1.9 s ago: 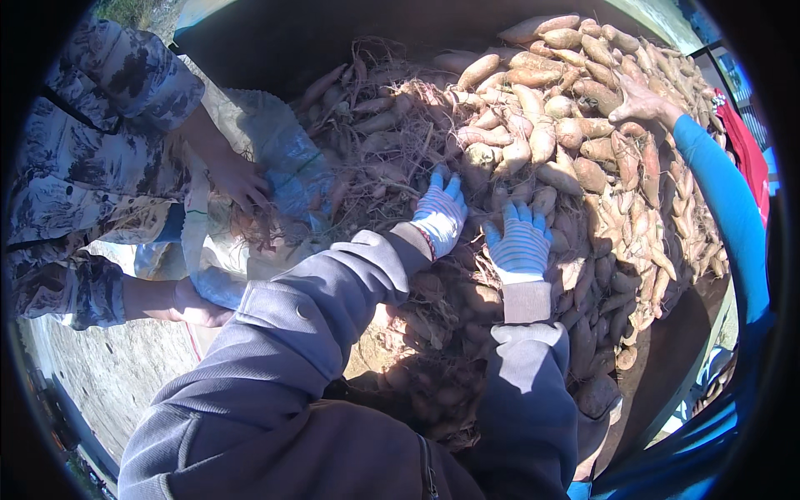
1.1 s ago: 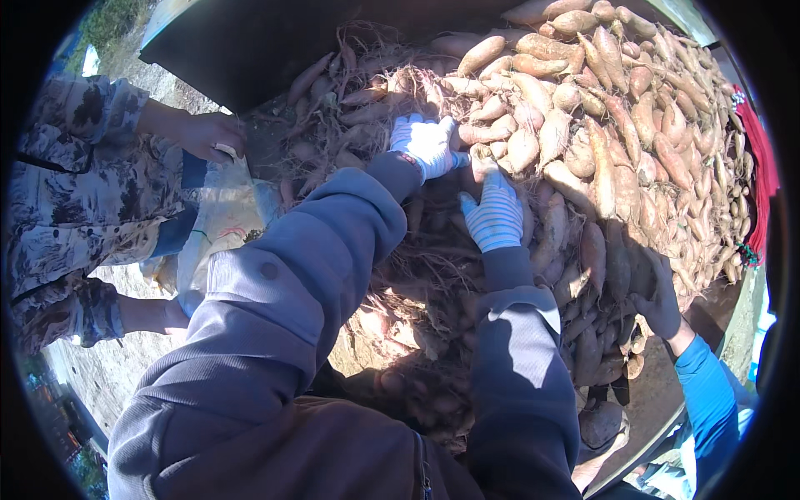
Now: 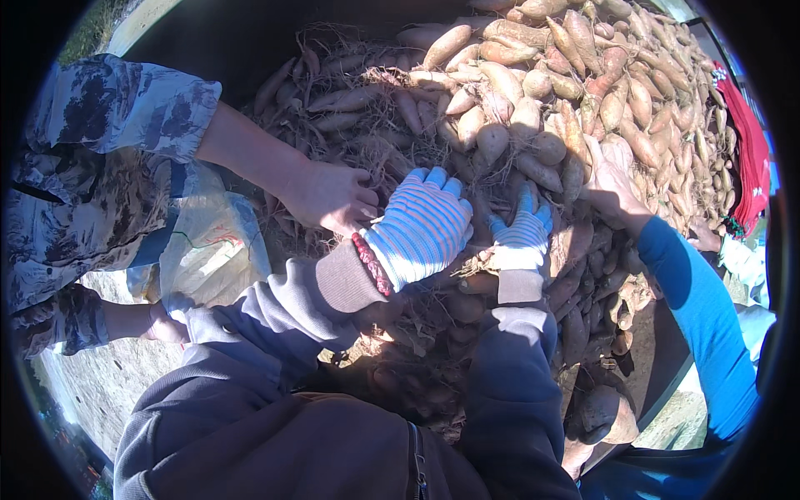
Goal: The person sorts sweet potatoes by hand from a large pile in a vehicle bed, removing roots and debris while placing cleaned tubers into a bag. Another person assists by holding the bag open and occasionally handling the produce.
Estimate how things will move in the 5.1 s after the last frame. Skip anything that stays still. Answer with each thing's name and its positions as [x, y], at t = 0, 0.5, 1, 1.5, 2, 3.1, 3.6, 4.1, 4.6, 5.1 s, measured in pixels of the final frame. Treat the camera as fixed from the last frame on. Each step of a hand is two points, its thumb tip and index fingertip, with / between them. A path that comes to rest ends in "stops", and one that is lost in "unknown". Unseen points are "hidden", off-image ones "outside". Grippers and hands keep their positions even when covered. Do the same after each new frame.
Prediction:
tapered orange sweet potato: hidden [531, 311] [422, 311] [396, 277] [354, 300] hidden hidden hidden hidden hidden
left hand: [458, 232]/[448, 213] [415, 299]/[422, 256] [421, 277]/[432, 279] [402, 253]/[427, 258] [340, 261]/[378, 250] [304, 321]/[305, 307] [386, 233]/[379, 207] [397, 252]/[385, 215] [394, 253]/[381, 218] [397, 243]/[386, 234]
right hand: [488, 225]/[518, 183] [516, 323]/[552, 301] [518, 234]/[542, 225] [463, 263]/[486, 225] [484, 255]/[495, 233] [372, 207]/[371, 186] [413, 193]/[424, 162] [390, 147]/[396, 103] [356, 136]/[357, 91] [426, 48]/[434, 38]

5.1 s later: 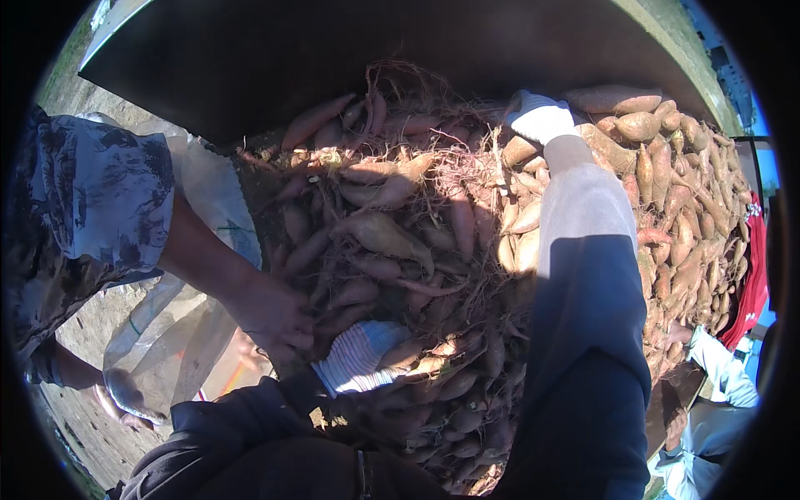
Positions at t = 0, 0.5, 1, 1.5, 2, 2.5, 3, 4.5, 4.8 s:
plump round sweet potato: [400, 355] [406, 351] [406, 343] [401, 335] [407, 373] [398, 427] [387, 481] [394, 389] [368, 416]
left hand: [416, 358]/[405, 342] [413, 355]/[408, 327] [413, 360]/[410, 323] [414, 348]/[401, 312] [410, 386]/[401, 343] [372, 415]/[396, 401] [370, 479]/[414, 458] [393, 348]/[408, 363] [397, 389]/[427, 365]
right hand: [503, 114]/[511, 102] [491, 111]/[501, 112] [483, 118]/[491, 120] [469, 145]/[484, 153] [479, 345]/[496, 311] [451, 320]/[485, 292] [452, 440]/[473, 417] [512, 269]/[542, 250] [465, 370]/[482, 326]

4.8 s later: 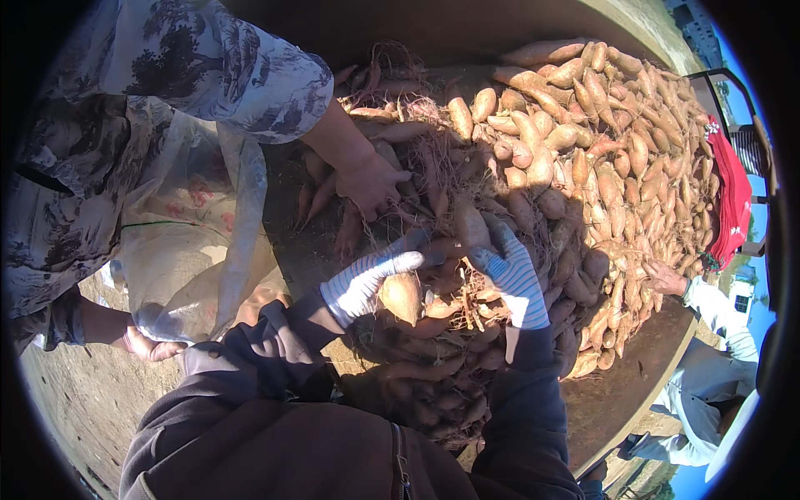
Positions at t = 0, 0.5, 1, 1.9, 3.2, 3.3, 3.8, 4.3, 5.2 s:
plump round sweet potato: [400, 297] [388, 337] [328, 406] hidden hidden hidden hidden hidden hidden
oval tan sweet potato: [470, 225] [423, 317] [355, 388] hidden hidden hidden hidden hidden hidden
oblong orange sweet potato: hidden [553, 165] [382, 374] hidden hidden hidden hidden hidden hidden
pointed pinkish sweet potato: hidden hidden hidden hidden [439, 72] [457, 69] [487, 104] [233, 402] hidden
left hand: [421, 253]/[440, 247] [398, 292]/[422, 313] [321, 360]/[359, 377] [424, 238]/[418, 217] [470, 84]/[461, 84] [480, 61]/[468, 69] [492, 81]/[489, 80] [230, 384]/[256, 375] [513, 177]/[531, 144]
right hand: [472, 250]/[477, 220] [531, 170]/[553, 163] [433, 363]/[435, 334] [552, 247]/[574, 234] [544, 245]/[570, 237] [543, 245]/[570, 236] [549, 241]/[572, 234] [566, 261]/[583, 251] [543, 297]/[560, 301]

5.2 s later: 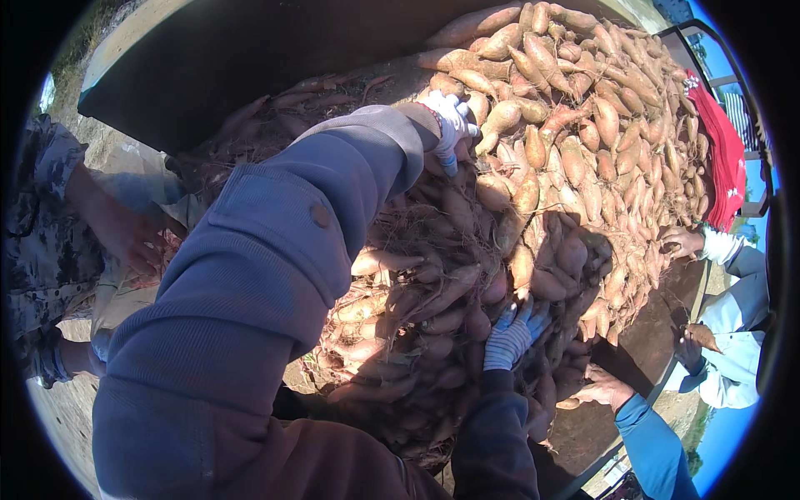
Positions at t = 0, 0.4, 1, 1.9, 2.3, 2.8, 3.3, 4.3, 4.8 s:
sweet potato with a long tail root: hidden hidden [287, 225] [263, 254] [250, 247] [261, 393] [185, 457] hidden hidden
thick scarred sweet potato: hidden hidden hidden [314, 204] [293, 210] [305, 389] [195, 440] hidden hidden
small curved sweet potato: hidden hidden hidden hidden hidden [355, 350] [201, 425] hidden hidden
small slender sweet potato: hidden hidden hidden hidden hidden hidden hidden [338, 280] [329, 299]
left hand: [452, 171]/[473, 131] [412, 280]/[434, 220] [288, 242]/[291, 213] [231, 246]/[288, 226] [217, 226]/[256, 210] [219, 341]/[266, 331] [163, 449]/[185, 420] [326, 260]/[334, 243] [334, 316]/[334, 290]
right hand: [511, 300]/[532, 302] [507, 303]/[527, 296] [454, 149]/[456, 132] [334, 180]/[334, 140] [440, 128]/[435, 97] [358, 328]/[354, 307] [214, 444]/[208, 411] [332, 312]/[357, 303] [368, 235]/[416, 194]

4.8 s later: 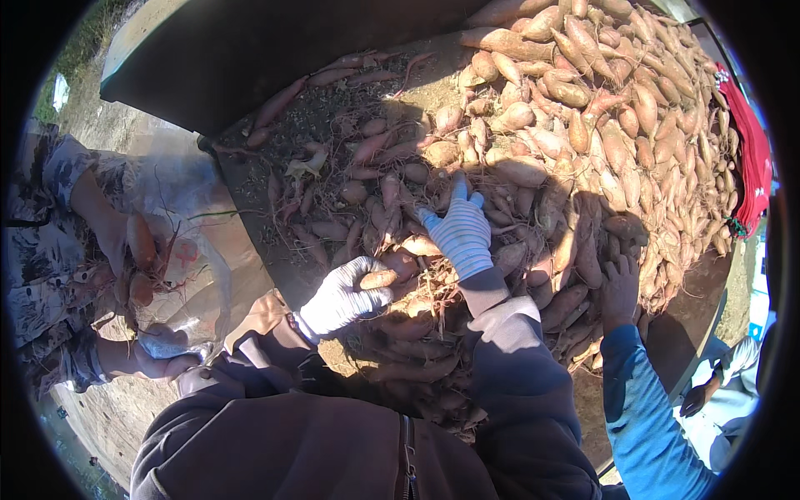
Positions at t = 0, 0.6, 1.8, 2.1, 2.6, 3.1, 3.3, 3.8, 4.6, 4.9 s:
small slender sweet potato: [379, 279] [307, 207] hidden hidden hidden hidden hidden hidden hidden hidden
round pinkish sweet potato: hidden hidden [357, 346] [327, 396] [316, 417] [225, 400] hidden hidden hidden hidden
tan sweet potato with thin roots: hidden hidden [398, 320] [355, 376] [341, 386] [222, 379] hidden hidden hidden hidden
tapered brown sweet potato: hidden hidden [460, 277] [387, 312] hidden hidden hidden hidden hidden hidden
pale oblong sweet potato: hidden hidden hidden hidden hidden hidden hidden hidden [483, 206] [478, 276]
left hand: [384, 296]/[383, 270] [322, 208]/[307, 196] [372, 309]/[400, 269] [332, 380]/[366, 329] [330, 400]/[333, 364] [206, 374]/[216, 372] [251, 366]/[233, 351] [358, 291]/[367, 253] [368, 319]/[368, 292] [364, 296]/[371, 271]
right hand: [417, 213]/[465, 173] [421, 121]/[432, 99] [442, 314]/[466, 275] [394, 376]/[405, 333] [370, 404]/[387, 404] [446, 365]/[464, 337] [419, 334]/[453, 292] [366, 230]/[417, 182] [477, 225]/[500, 188] [458, 288]/[491, 261]

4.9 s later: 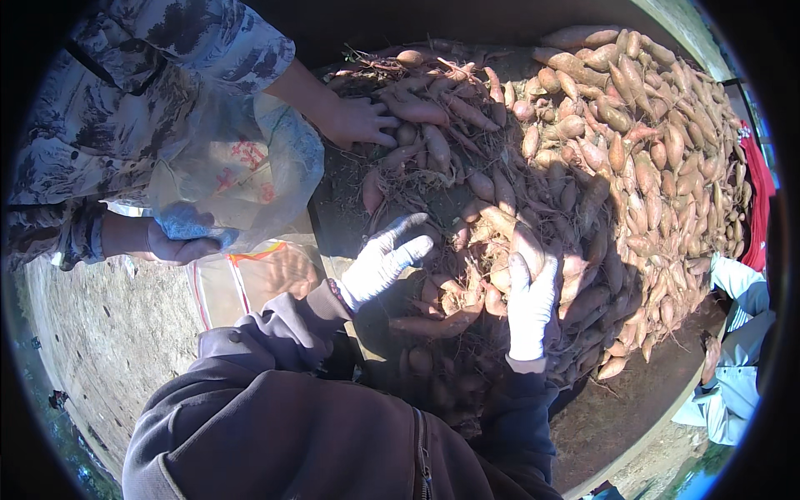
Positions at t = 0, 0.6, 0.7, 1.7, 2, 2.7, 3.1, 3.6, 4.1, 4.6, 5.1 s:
round sweet potato with a root tuft: hidden [346, 287] [360, 284] [403, 258] [429, 232] [452, 259] [426, 270] [377, 250] [374, 311] [227, 346] hidden
long tan sweet potato: hidden hidden hidden [541, 179] [467, 217] hidden hidden hidden hidden hidden hidden
spindle-shaped brown sweet potato: hidden hidden hidden hidden hidden [525, 229] [457, 234] [399, 215] [411, 283] [225, 323] hidden
left hand: [426, 244]/[430, 227] [343, 250]/[356, 258] [362, 245]/[374, 259] [417, 223]/[429, 211] [437, 186]/[455, 191] [490, 233]/[490, 201] [453, 239]/[466, 220] [384, 203]/[412, 223] [373, 270]/[408, 279] [218, 325]/[231, 321] [392, 268]/[399, 238]
right hand: [508, 257]/[538, 240] [488, 229]/[510, 207] [522, 224]/[548, 211] [527, 198]/[551, 184] [543, 178]/[534, 170] [540, 217]/[543, 198] [513, 174]/[530, 168] [512, 185]/[530, 171] [433, 265]/[432, 244] [457, 189]/[471, 164] [586, 209]/[562, 189]

